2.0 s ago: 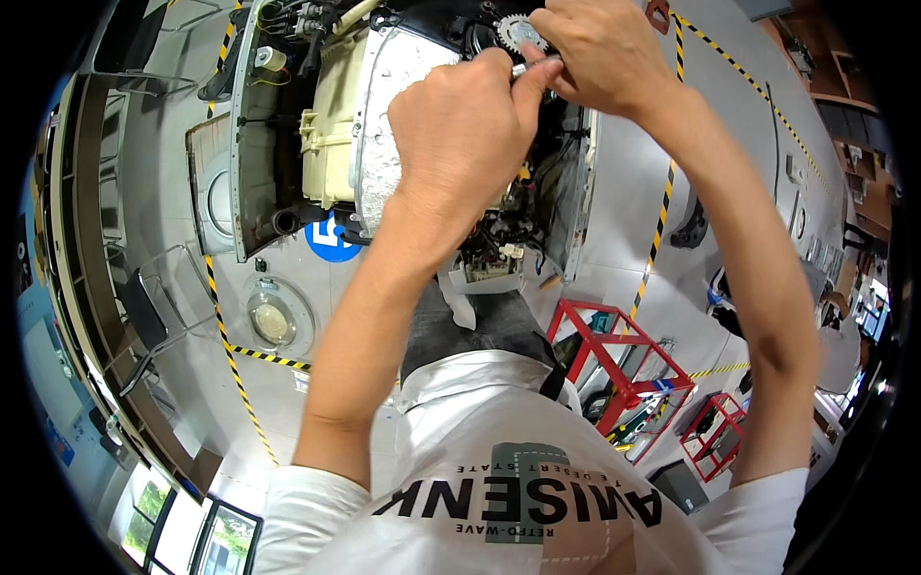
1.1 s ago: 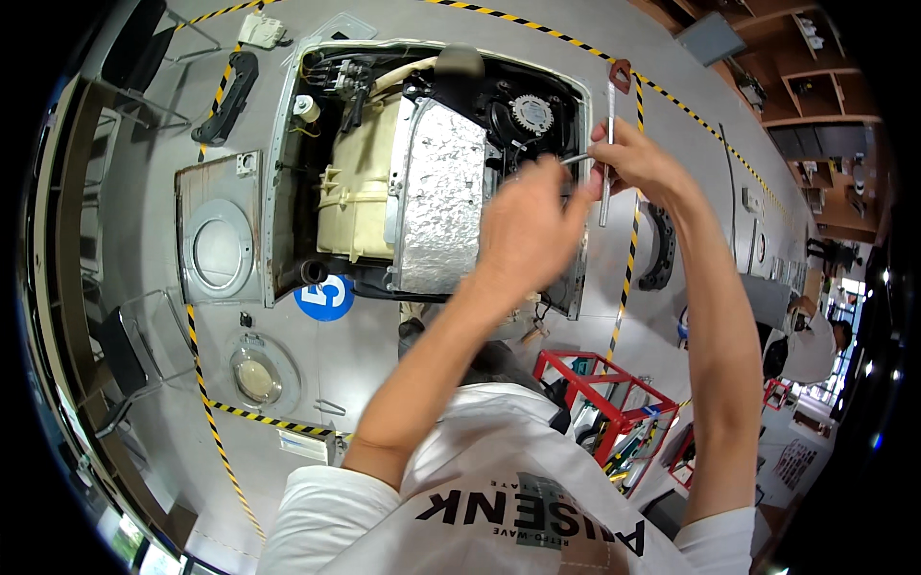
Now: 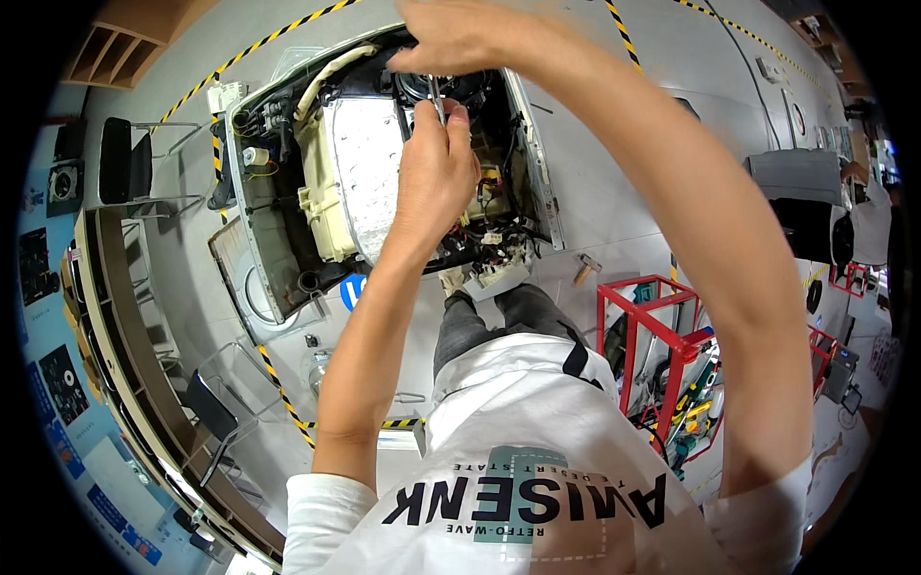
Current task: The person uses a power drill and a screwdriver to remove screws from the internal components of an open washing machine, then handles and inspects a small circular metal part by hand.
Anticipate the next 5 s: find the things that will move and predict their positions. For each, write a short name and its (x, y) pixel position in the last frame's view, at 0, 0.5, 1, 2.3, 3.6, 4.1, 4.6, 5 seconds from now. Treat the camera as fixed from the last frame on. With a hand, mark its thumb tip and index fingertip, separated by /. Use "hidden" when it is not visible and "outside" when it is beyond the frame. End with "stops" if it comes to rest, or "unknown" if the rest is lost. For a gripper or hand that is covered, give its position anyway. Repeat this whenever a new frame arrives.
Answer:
metal T-handle socket wrench: (436, 95) (369, 92) (431, 102) (453, 141) (423, 87) (458, 77) (495, 74) (532, 74)
left hand: (465, 111)/(461, 120) (373, 94)/(352, 54) (423, 86)/(393, 109) (521, 190)/(493, 193) (414, 53)/(417, 38) (496, 106)/(499, 124) (465, 215)/(458, 240) (576, 41)/(560, 68)
right hand: (432, 39)/(445, 42) (413, 84)/(414, 71) (453, 60)/(488, 67) (393, 95)/(370, 83) (463, 115)/(445, 98) (456, 26)/(462, 30) (461, 110)/(430, 95) (417, 117)/(415, 116)

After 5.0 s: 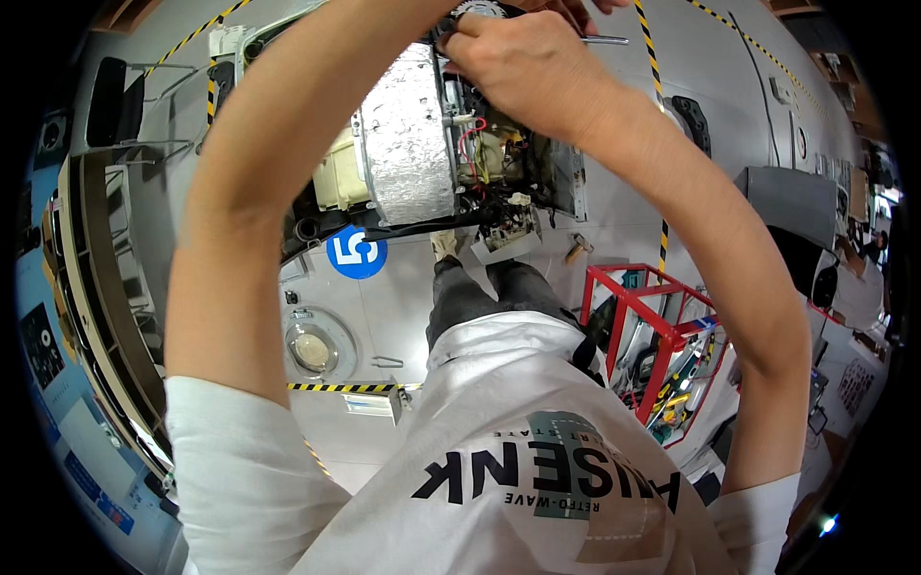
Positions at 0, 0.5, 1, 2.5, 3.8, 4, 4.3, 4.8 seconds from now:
metal T-handle socket wrench: (604, 40) (483, 27) (448, 44) (503, 16) (437, 66) (464, 55) (585, 12) (428, 20)
left hand: (641, 22)/(619, 43) outside (465, 80)/(490, 85) outside (618, 17)/(616, 17) (596, 119)/(579, 96) (505, 67)/(504, 56) (493, 35)/(508, 16)
right hand: (478, 58)/(473, 57) (535, 98)/(520, 84) outside (501, 85)/(508, 84) (451, 50)/(438, 45) (499, 48)/(479, 44) (471, 61)/(461, 51) outside/(555, 18)

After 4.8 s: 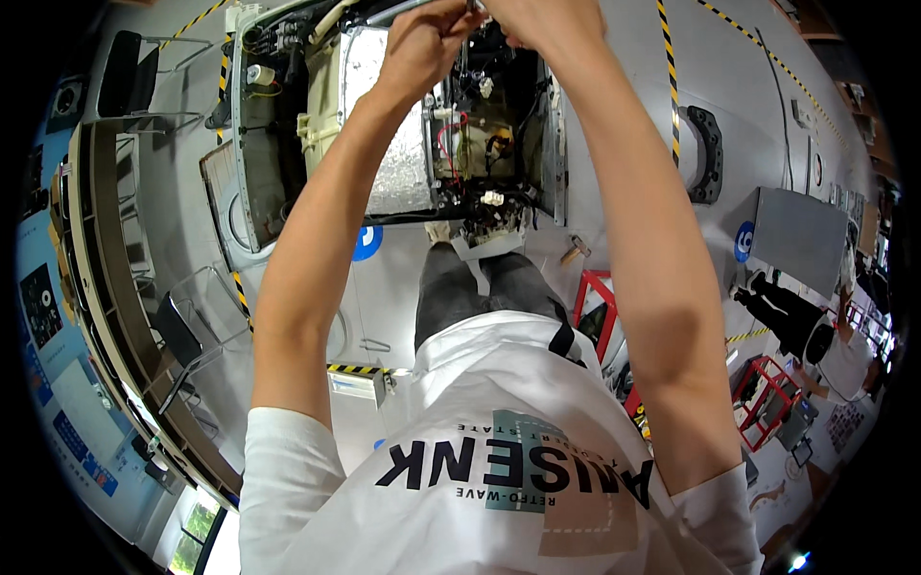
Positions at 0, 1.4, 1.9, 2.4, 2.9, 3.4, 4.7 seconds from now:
metal T-handle socket wrench: (403, 11) (466, 27) (508, 25) (471, 26) (499, 39) (521, 30) (511, 20)
left hand: (474, 27)/(492, 8) (415, 140)/(381, 107) (423, 137)/(389, 105) (421, 135)/(390, 105) (494, 74)/(487, 72) (492, 70)/(485, 73) (485, 73)/(483, 73)
right hand: outside/(538, 9) outside outside (496, 5)/outside (485, 27)/(480, 24) (495, 1)/(517, 9) outside

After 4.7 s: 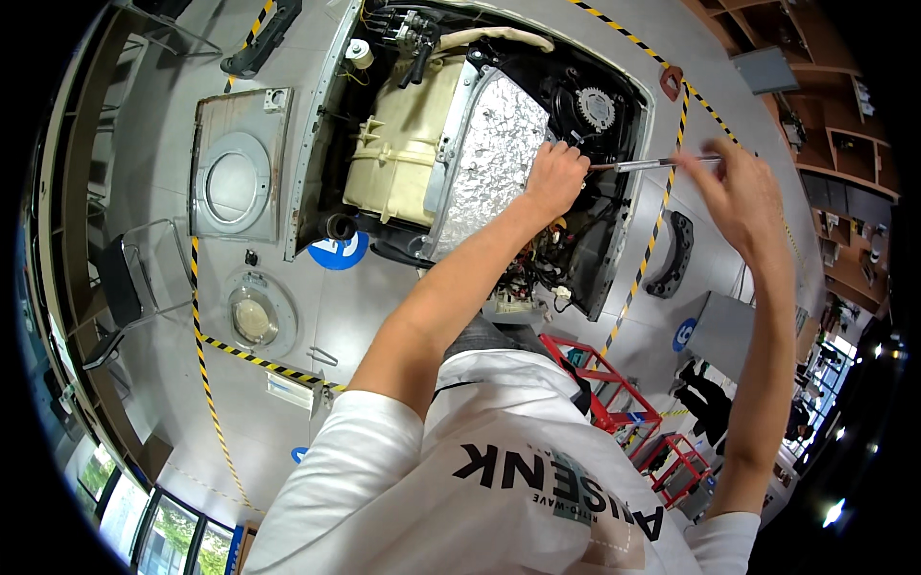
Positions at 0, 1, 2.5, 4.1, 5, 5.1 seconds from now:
metal T-handle socket wrench: (651, 164) (642, 158) (639, 144) (616, 142) (629, 163) (629, 158)
left hand: (582, 173)/(579, 171) (576, 171)/(577, 170) (576, 173)/(577, 162) (570, 169)/(566, 161) (559, 169)/(558, 157) (557, 168)/(555, 157)
right hand: (683, 156)/(711, 165) (666, 156)/(685, 174) (692, 178)/(692, 169) (691, 172)/(704, 191) (720, 212)/(710, 203) (723, 212)/(713, 204)

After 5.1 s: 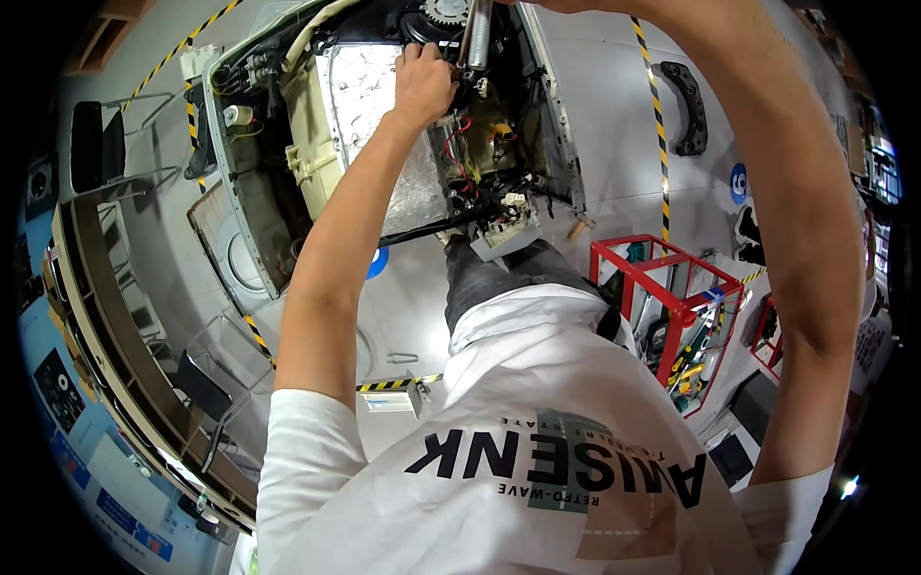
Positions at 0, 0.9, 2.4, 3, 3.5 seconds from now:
metal T-handle socket wrench: (476, 29) (667, 72) (315, 511) (329, 499) hidden
left hand: (457, 84)/(449, 75) (478, 95)/(467, 98) (348, 509)/(362, 501) (345, 508)/(356, 503) (351, 500)/(357, 502)
right hand: outside (744, 74)/(723, 47) (294, 519)/(294, 515) (267, 503)/(268, 499) (259, 517)/(258, 513)

